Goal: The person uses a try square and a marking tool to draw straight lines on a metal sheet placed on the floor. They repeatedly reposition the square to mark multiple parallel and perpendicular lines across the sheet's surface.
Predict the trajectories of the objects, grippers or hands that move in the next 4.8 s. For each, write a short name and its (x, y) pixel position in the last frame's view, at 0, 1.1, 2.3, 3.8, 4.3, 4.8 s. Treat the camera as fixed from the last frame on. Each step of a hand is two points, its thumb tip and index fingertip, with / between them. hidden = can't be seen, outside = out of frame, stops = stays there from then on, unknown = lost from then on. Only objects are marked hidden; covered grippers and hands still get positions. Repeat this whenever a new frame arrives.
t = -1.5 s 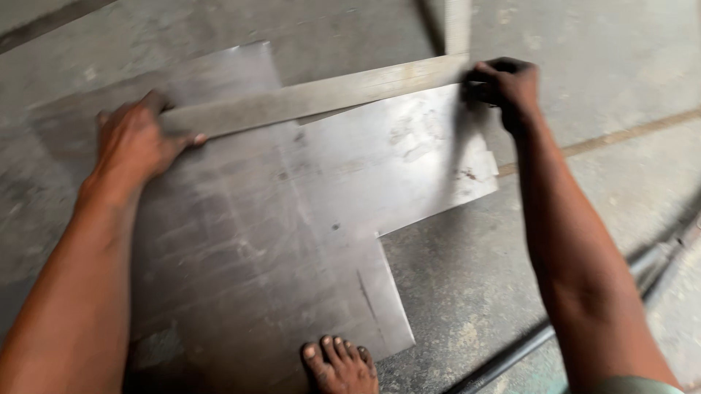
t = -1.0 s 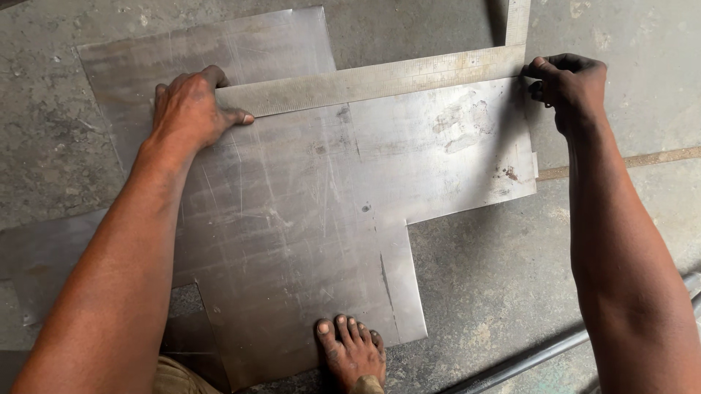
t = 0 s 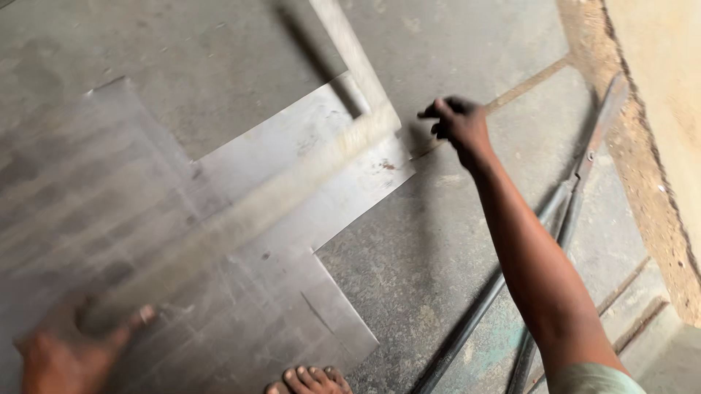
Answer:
L-shaped steel try square: (257, 210) (290, 235) (262, 253) (232, 260) (246, 256) (253, 262)
small yellow-handled marking tool: (427, 115) (421, 150) (275, 272) hidden hidden hidden
left hand: (147, 316)/(93, 300) (201, 332)/(156, 315) (192, 334)/(161, 323) (337, 347)/(315, 345) (249, 227)/(180, 199) (244, 222)/(178, 194)
right hand: (440, 107)/(436, 108) (429, 141)/(424, 143) (282, 279)/(271, 270) outside/(361, 359) (342, 393)/(356, 349) (346, 391)/(350, 351)

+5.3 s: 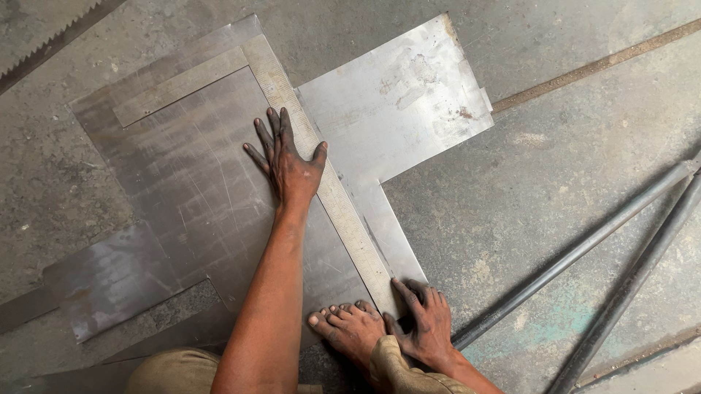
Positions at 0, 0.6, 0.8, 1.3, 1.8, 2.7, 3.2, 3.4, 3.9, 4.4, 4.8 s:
L-shaped steel try square: (326, 181) (325, 183) (325, 182) (324, 183) (324, 185) (326, 185) (327, 182) (326, 185) (330, 187) (325, 183) (303, 199)
small yellow-handled marking tool: hidden hidden hidden hidden hidden hidden (407, 249) (376, 163) (305, 109) (416, 305) (402, 311)
left hand: (326, 149)/(279, 112) (325, 150)/(279, 113) (326, 150)/(280, 113) (324, 149)/(278, 113) (324, 150)/(280, 113) (345, 210)/(307, 152) (341, 215)/(310, 153) (341, 218)/(309, 154) (341, 214)/(309, 158) (338, 218)/(306, 160) (355, 253)/(322, 250)
right hand: (386, 319)/(396, 279) (388, 318)/(395, 280) (387, 323)/(397, 280) (388, 329)/(397, 282) (388, 328)/(396, 283) (391, 327)/(396, 281) (416, 254)/(411, 242) (380, 175)/(383, 164) (328, 117)/(305, 97) (429, 326)/(426, 311) (411, 319)/(406, 315)

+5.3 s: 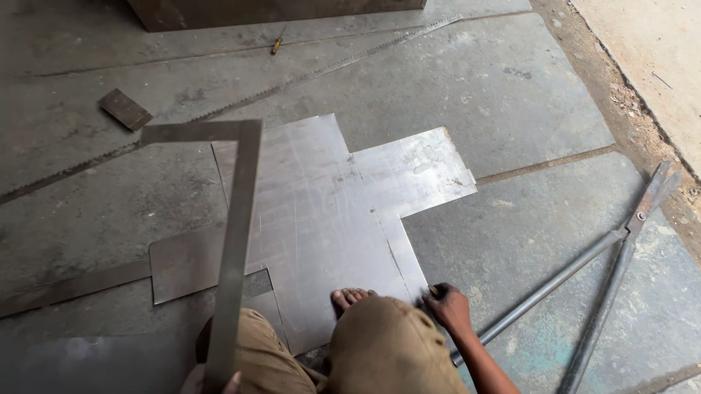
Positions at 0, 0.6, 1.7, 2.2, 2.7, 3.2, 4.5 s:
L-shaped steel try square: (238, 230) (207, 190) (268, 162) stops
small yellow-handled marking tool: (433, 291) hidden (362, 142) (342, 139) stops
left hand: (244, 336)/(212, 334) (203, 277)/(174, 288) (240, 177)/(221, 162) stops
right hand: (426, 296)/(434, 291) (415, 258)/(429, 254) (363, 145)/(360, 140) (344, 142)/(341, 137) (344, 145)/(343, 139) (344, 141)/(343, 140) (346, 143)/(342, 147)

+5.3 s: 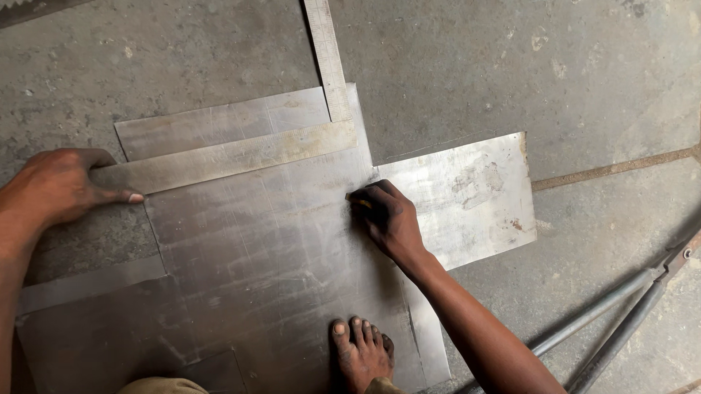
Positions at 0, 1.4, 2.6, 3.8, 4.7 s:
L-shaped steel try square: (208, 163) (221, 152) (221, 151) (214, 175) (210, 185)
small yellow-handled marking tool: (361, 201) (373, 161) (349, 151) (348, 230) (344, 231)
left hand: (141, 206)/(102, 172) (158, 192)/(114, 152) (155, 191)/(115, 149) (141, 216)/(101, 175) (141, 226)/(103, 197)
right hand: (371, 217)/(360, 193) (372, 165)/(366, 157) (357, 147)/(353, 154) (350, 246)/(340, 240) (344, 240)/(338, 228)

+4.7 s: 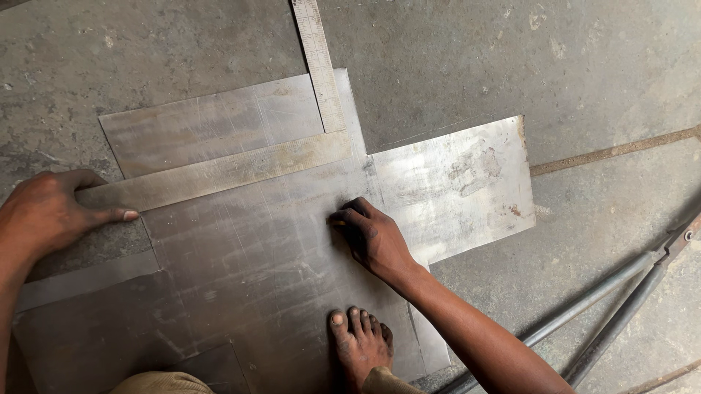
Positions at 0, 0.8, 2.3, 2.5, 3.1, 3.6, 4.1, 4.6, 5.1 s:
L-shaped steel try square: (203, 178) (188, 150) (197, 152) (198, 152) (197, 152) (198, 152) (195, 151) (198, 159) (178, 159)
small yellow-handled marking tool: (340, 221) (339, 220) (327, 151) (339, 148) (335, 147) (339, 174) (324, 145) (319, 206) (318, 205)
left hand: (134, 221)/(94, 194) (125, 193)/(91, 168) (132, 196)/(96, 156) (132, 195)/(97, 154) (132, 196)/(99, 160) (124, 193)/(96, 151) (125, 192)/(97, 150) (125, 199)/(96, 157) (109, 202)/(74, 162)
right hand: (340, 230)/(333, 218) (338, 227)/(333, 216) (326, 153)/(323, 147) (337, 151)/(334, 144) (333, 150)/(328, 144) (334, 183)/(332, 181) (325, 144)/(317, 147) (329, 216)/(311, 198) (320, 212)/(313, 199)

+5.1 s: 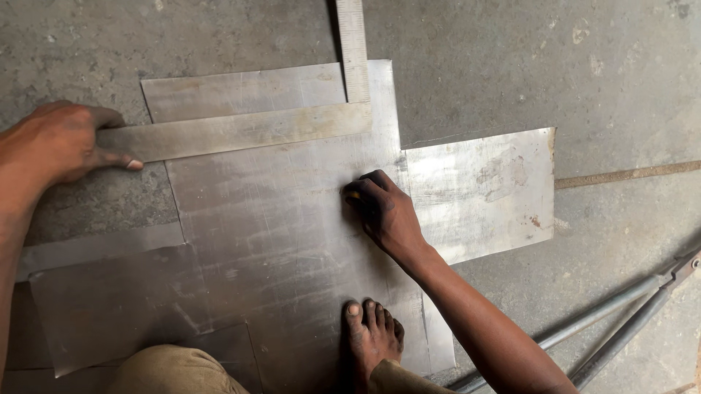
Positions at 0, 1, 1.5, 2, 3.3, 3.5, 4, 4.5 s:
L-shaped steel try square: (208, 135) (190, 138) (188, 138) (193, 140) (195, 143) (221, 156) (273, 257) (305, 282)
small yellow-handled marking tool: (353, 195) (286, 158) (265, 157) (284, 228) (316, 266) (446, 334) (468, 354) (460, 353)
cross-shaped metal sheet: (298, 233) (298, 233) (298, 233) (298, 233) (298, 233) (298, 233) (342, 239) (355, 216)
left hand: (138, 169)/(106, 124) (142, 168)/(126, 118) (141, 165)/(125, 117) (130, 163)/(119, 119) (154, 171)/(117, 142) (163, 204)/(119, 174) (243, 299)/(212, 263) (291, 314)/(263, 278)
right hand: (354, 202)/(349, 189) (283, 163)/(278, 154) (261, 163)/(259, 154) (279, 227)/(285, 222) (325, 273)/(325, 266) (435, 342)/(445, 323) (479, 385)/(506, 355) (455, 353)/(474, 326)

